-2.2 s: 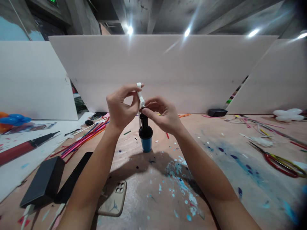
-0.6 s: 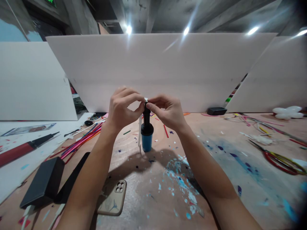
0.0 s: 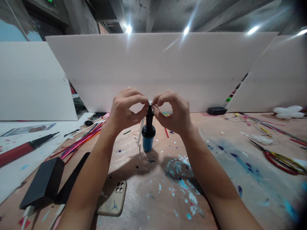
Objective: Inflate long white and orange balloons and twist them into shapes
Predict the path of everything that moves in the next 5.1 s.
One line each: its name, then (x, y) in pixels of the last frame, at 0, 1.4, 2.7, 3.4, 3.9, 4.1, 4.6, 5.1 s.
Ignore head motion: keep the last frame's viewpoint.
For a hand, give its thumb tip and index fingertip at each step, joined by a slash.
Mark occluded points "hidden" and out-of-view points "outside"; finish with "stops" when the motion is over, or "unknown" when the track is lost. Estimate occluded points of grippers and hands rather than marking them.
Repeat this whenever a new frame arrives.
blue hand pump with black nozzle: (149, 133) (148, 132) (143, 133) (142, 134) (142, 133) (144, 130) stops
long white balloon: (141, 128) (150, 102) (146, 103) (139, 128) (142, 104) (145, 105) (140, 108) (196, 71)
left hand: (146, 105)/(148, 106) (149, 106)/(149, 102) (149, 101)/(148, 102) (144, 96)/(150, 94) (134, 108)/(129, 109) (141, 107)/(137, 110) (139, 117)/(138, 118) (194, 14)/(194, 55)
right hand: (155, 107)/(157, 108) (157, 110)/(156, 111) (146, 108)/(151, 104) (143, 110)/(143, 109) (145, 107)/(142, 105) (148, 103)/(145, 94) (147, 104)/(146, 103) (146, 104)/(145, 104)

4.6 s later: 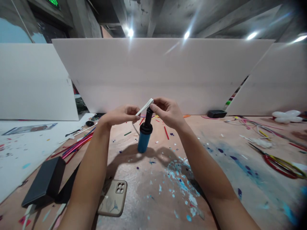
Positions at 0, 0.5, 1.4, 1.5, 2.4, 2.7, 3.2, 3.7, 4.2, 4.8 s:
long white balloon: (142, 109) (197, 76) (148, 130) (147, 130) (151, 102) (157, 130) (149, 103) (148, 101) stops
left hand: (141, 119)/(140, 119) (195, 24)/(195, 61) (148, 108)/(150, 105) (145, 106)/(147, 104) (146, 122)/(155, 114) (146, 115)/(155, 113) (145, 98)/(150, 86) (146, 107)/(151, 95) (146, 104)/(144, 103) (142, 108)/(142, 110)
right hand: (150, 106)/(148, 105) (149, 106)/(147, 106) (150, 106)/(152, 105) (149, 106)/(151, 105) (151, 108)/(153, 106) (150, 109)/(152, 108) (149, 109)/(153, 109) (144, 112)/(149, 106) (148, 110)/(147, 104) (148, 111)/(143, 102)

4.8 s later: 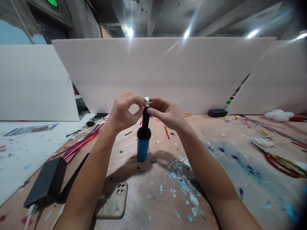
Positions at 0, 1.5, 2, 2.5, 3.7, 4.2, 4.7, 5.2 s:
blue hand pump with black nozzle: (144, 136) (144, 137) (143, 139) (142, 137) (143, 138) (144, 136) (139, 137) (135, 152)
long white balloon: (147, 101) (146, 105) (153, 132) (145, 104) (150, 124) (154, 128) (124, 103) (99, 108)
left hand: (142, 108)/(142, 110) (139, 112)/(136, 112) (142, 115)/(138, 113) (142, 114)/(135, 112) (139, 114)/(136, 115) (150, 105)/(150, 111) (126, 103)/(129, 103) (111, 106)/(110, 108)
right hand: (148, 111)/(143, 102) (152, 111)/(152, 109) (153, 112)/(153, 113) (151, 111)/(152, 113) (154, 112)/(153, 115) (153, 109)/(155, 111) (133, 118)/(133, 115) (128, 133)/(126, 146)

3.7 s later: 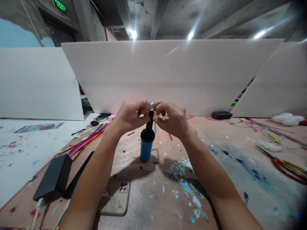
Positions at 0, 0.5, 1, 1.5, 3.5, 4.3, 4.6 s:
blue hand pump with black nozzle: (147, 138) (147, 136) (142, 136) (137, 149) (149, 159) (151, 156) (150, 147)
long white balloon: (154, 125) (158, 129) (129, 103) (104, 108) (108, 99) (93, 89) (98, 93)
left hand: (143, 114)/(141, 115) (154, 106)/(154, 112) (130, 104)/(133, 104) (115, 106)/(114, 108) (130, 106)/(130, 108) (123, 99)/(124, 101) (129, 103)/(129, 105)
right hand: (158, 113)/(158, 116) (157, 110)/(159, 112) (137, 119)/(137, 115) (132, 133)/(129, 145) unknown

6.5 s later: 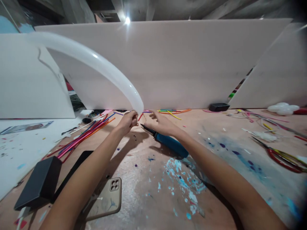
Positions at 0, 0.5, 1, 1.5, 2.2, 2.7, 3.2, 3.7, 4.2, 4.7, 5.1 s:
long white balloon: (96, 59) (136, 49) (146, 58) (128, 77) (116, 116) (139, 112) (137, 105) (126, 92) (133, 103) (143, 101) (128, 103)
left hand: (138, 113)/(135, 117) (148, 117)/(145, 122) (141, 111)/(143, 112) (138, 120)/(145, 112) (145, 115)/(145, 121) (142, 108)/(143, 114) (135, 100)/(143, 101) (140, 108)/(139, 108) (139, 110)/(139, 111) (98, 85)/(97, 87) (86, 96)/(87, 97)
right hand: (145, 125)/(147, 113) (148, 101)/(145, 108) (151, 100)/(150, 109) (141, 121)/(147, 129) (144, 114)/(144, 120) (146, 109)/(144, 113) (145, 108)/(142, 111) (144, 110)/(146, 116) (141, 111)/(141, 115) (154, 109)/(156, 95) (158, 112)/(159, 106)

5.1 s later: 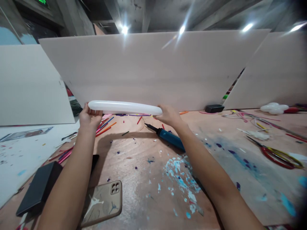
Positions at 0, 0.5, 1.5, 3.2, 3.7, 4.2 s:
long white balloon: (127, 107) (150, 106) (187, 126) (124, 95) (125, 95) (123, 93)
left hand: (87, 102)/(88, 103) (108, 101)/(107, 101) (148, 116)/(150, 116) (79, 93)/(82, 94) (79, 94)/(80, 95) (67, 104)/(75, 102)
right hand: (156, 115)/(157, 110) (159, 110)/(157, 101) (148, 116)/(147, 117) (159, 110)/(160, 104) (158, 111)/(159, 105) (166, 103)/(168, 98)

